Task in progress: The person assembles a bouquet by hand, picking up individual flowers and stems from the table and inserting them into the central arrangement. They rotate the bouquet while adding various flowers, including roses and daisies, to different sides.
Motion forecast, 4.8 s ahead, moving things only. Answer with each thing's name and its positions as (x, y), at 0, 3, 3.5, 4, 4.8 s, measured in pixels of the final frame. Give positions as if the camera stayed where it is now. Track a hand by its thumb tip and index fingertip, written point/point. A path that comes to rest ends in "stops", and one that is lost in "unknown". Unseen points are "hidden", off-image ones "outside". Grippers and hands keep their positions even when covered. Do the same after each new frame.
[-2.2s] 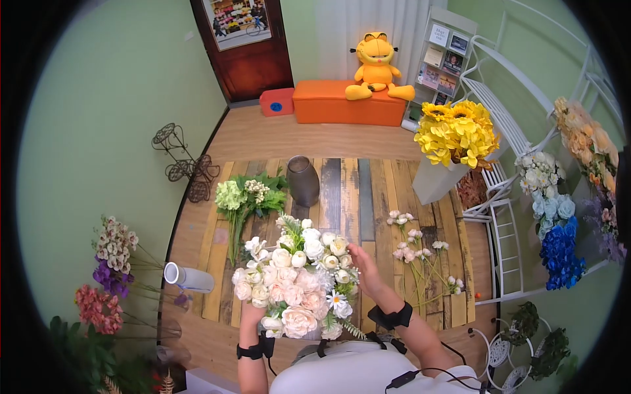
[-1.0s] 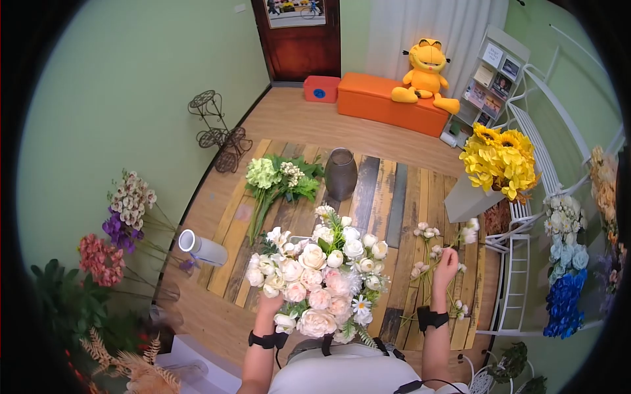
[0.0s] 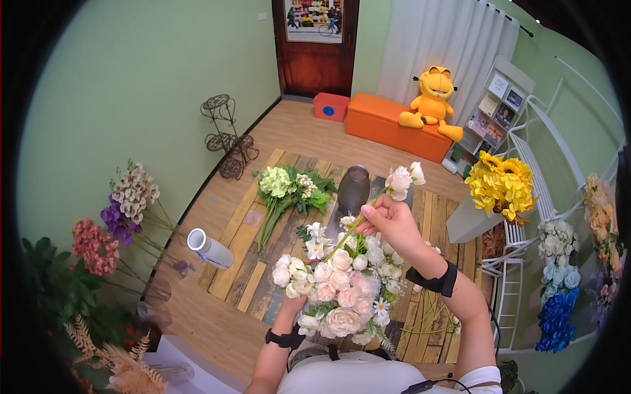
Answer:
pale pink rose stem: hidden (461, 255) (435, 182) (337, 219) (334, 195)
right hand: (365, 207)/(367, 213) (458, 268)/(456, 269) (411, 192)/(401, 194) (336, 236)/(342, 234) (323, 225)/(338, 235)

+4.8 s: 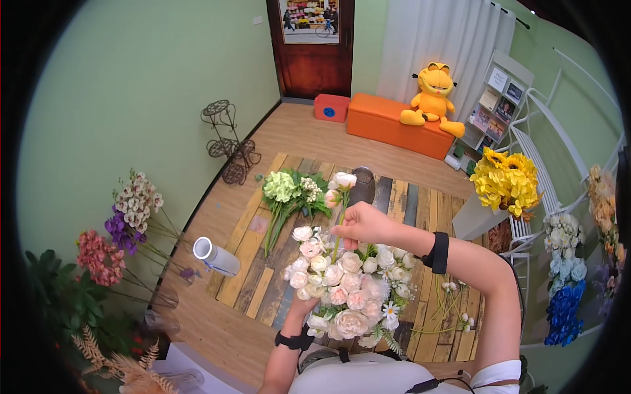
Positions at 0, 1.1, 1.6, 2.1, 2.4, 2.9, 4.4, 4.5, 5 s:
pale pink rose stem: (341, 201) (370, 181) (402, 218) (410, 218) (411, 221) (410, 221) (367, 214) (356, 221) (407, 173)
right hand: (331, 231)/(346, 240) (355, 215)/(360, 227) (380, 247)/(383, 253) (381, 248)/(378, 252) (382, 252)/(379, 253) (386, 252)/(385, 257) (358, 247)/(362, 252) (354, 252)/(362, 257) (390, 187)/(388, 201)

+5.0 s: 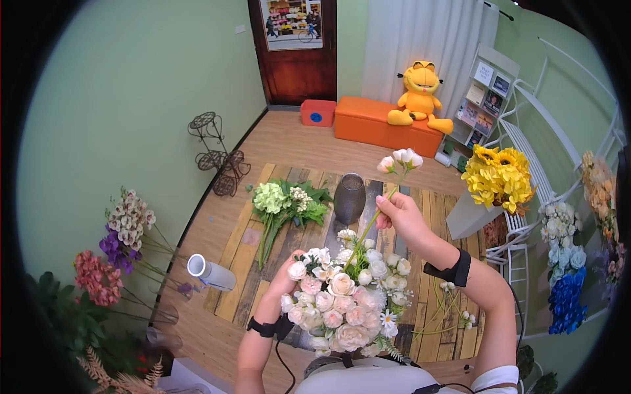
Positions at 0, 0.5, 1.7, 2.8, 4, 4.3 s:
pale pink rose stem: (394, 180) (358, 257) (335, 261) hidden hidden hidden
pale pink rose stem: hidden hidden hidden (431, 257) (431, 253) (455, 237)
left hand: (304, 257)/(308, 259) (302, 256)/(306, 258) (304, 260)/(306, 258) (282, 270)/(299, 257) (299, 316)/(293, 297) (315, 332)/(303, 311)
right hand: (378, 196)/(376, 211) (346, 282)/(344, 272) (346, 271)/(347, 261) (439, 290)/(436, 291) (435, 281)/(437, 282) (452, 268)/(454, 268)

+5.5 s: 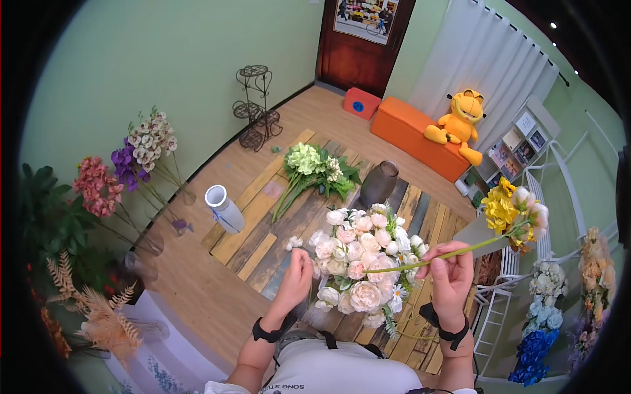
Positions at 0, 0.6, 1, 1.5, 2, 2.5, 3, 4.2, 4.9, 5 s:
pale pink rose stem: (501, 234) (463, 225) (472, 231) (446, 216) (436, 220) (501, 250) (415, 245) (334, 290) stops
left hand: (311, 260)/(309, 261) (311, 262)/(309, 256) (338, 286)/(339, 282) (349, 305)/(349, 283) (346, 298)/(337, 283) (330, 284)/(332, 283) (328, 283)/(334, 276) (328, 283)/(331, 277) (314, 288)/(318, 283) (313, 292)/(318, 285)
right hand: (435, 261)/(441, 250) (401, 269)/(398, 269) (402, 269)/(396, 267) (404, 270)/(402, 268) (402, 275)/(400, 270) (423, 274)/(417, 269) (366, 283)/(365, 279) (348, 321)/(336, 304) (351, 298)/(344, 283) (351, 302)/(344, 289)

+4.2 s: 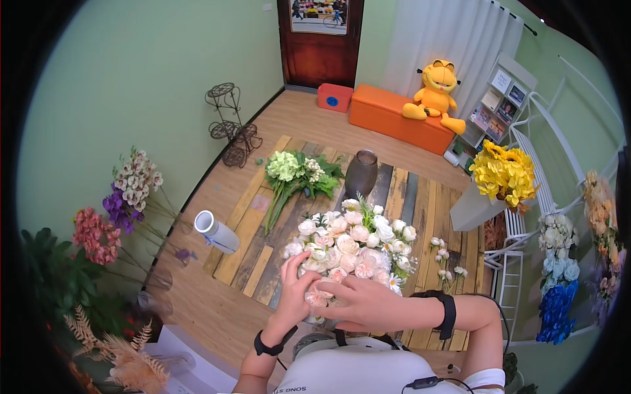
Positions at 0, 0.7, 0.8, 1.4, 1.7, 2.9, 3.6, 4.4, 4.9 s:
pink and white bouquet: (349, 262) (349, 262) (349, 262) (349, 263) (349, 262) (336, 258) (344, 260) stops
pale pink rose stem: (319, 294) (326, 293) (325, 292) (333, 285) hidden hidden hidden hidden hidden
pale pink rose stem: (445, 278) (445, 278) (445, 278) (445, 278) (445, 278) (445, 278) (442, 278) (526, 234) (457, 255)
left hand: (318, 286)/(319, 280) (307, 294)/(309, 288) (307, 297)/(309, 290) (308, 298)/(314, 286) (306, 296)/(308, 286) (302, 287)/(293, 277) (272, 292)/(270, 288) (364, 321)/(354, 288) (351, 324)/(351, 292)
right hand: (340, 322)/(322, 307) (343, 297)/(333, 284) (342, 302)/(331, 290) (417, 256)/(413, 254) (405, 261)/(402, 256) (414, 270)/(412, 271) (432, 285)/(432, 287) (517, 241)/(509, 235) (413, 263)/(406, 259)

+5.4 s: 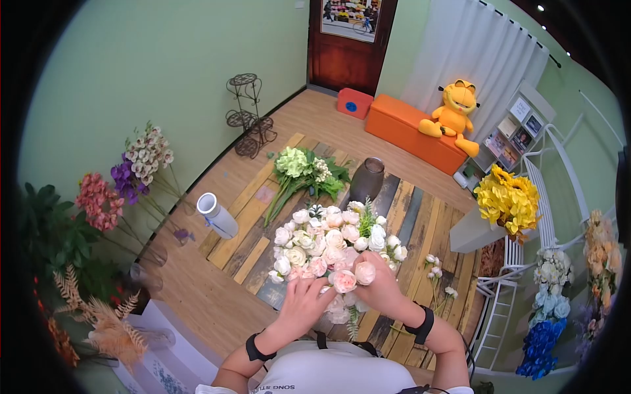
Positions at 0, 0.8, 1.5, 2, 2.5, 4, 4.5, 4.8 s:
pale pink rose stem: (350, 276) (336, 272) hidden hidden hidden hidden hidden hidden
white daisy and rose stem: (450, 295) (450, 295) (450, 295) (450, 295) (449, 295) (453, 227) (398, 236) (383, 247)
left hand: (323, 302)/(335, 289) (322, 305)/(335, 294) (331, 306)/(335, 282) (347, 289)/(347, 260) (363, 286)/(354, 254) (375, 283)/(352, 257) (371, 281)/(349, 258) (359, 267)/(347, 258)
right hand: (348, 279)/(350, 264) (341, 287)/(346, 277) (420, 280)/(418, 279) (431, 309)/(437, 312) (428, 311)/(431, 311) (405, 246)/(401, 240) (375, 260)/(374, 253) (381, 251)/(378, 245)

